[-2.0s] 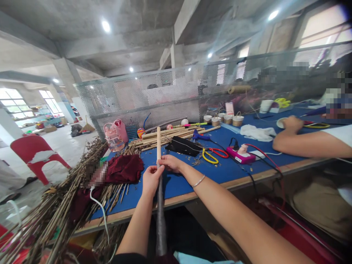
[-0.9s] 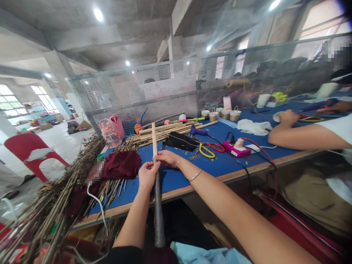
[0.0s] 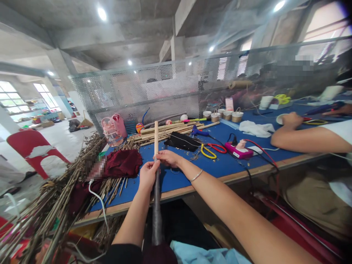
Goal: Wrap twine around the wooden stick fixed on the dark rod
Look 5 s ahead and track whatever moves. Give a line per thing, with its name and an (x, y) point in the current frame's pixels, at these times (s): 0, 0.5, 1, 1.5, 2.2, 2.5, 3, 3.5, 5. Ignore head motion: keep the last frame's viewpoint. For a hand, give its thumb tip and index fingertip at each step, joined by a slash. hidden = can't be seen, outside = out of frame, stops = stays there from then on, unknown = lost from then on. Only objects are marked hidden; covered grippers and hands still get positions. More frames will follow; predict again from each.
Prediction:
left hand: (160, 160)/(158, 165) (158, 159)/(158, 165) (159, 161)/(157, 165) (157, 159)/(158, 164) (157, 159)/(159, 163) (160, 161)/(155, 159) (157, 159)/(154, 160) (158, 161)/(154, 157) (160, 162)/(154, 161)

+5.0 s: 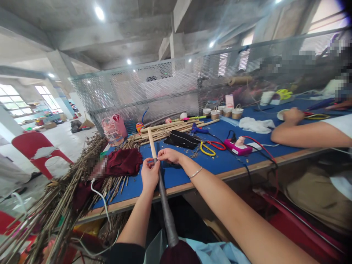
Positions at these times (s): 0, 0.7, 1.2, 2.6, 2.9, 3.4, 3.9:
left hand: (159, 161)/(154, 160) (158, 161)/(154, 162) (155, 161)/(151, 162) (156, 161)/(152, 162) (156, 160)/(153, 161) (163, 162)/(160, 165) (165, 162)/(161, 164)
right hand: (157, 159)/(159, 158) (156, 148)/(155, 145) (162, 155)/(158, 151) (152, 157)/(157, 159) (154, 158)/(158, 158) (156, 156)/(157, 158) (157, 157)/(159, 159)

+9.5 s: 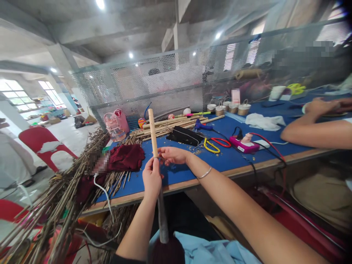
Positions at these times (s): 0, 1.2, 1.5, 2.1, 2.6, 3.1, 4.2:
left hand: (157, 159)/(159, 157) (162, 161)/(164, 163) (163, 160)/(160, 163) (154, 148)/(156, 151) (160, 151)/(154, 147) (161, 149)/(152, 146) (160, 149)/(151, 146)
right hand: (162, 154)/(155, 154) (159, 157)/(157, 159) (157, 156)/(155, 158) (154, 150)/(158, 150) (155, 150)/(157, 152) (157, 149)/(159, 151) (157, 148)/(157, 150)

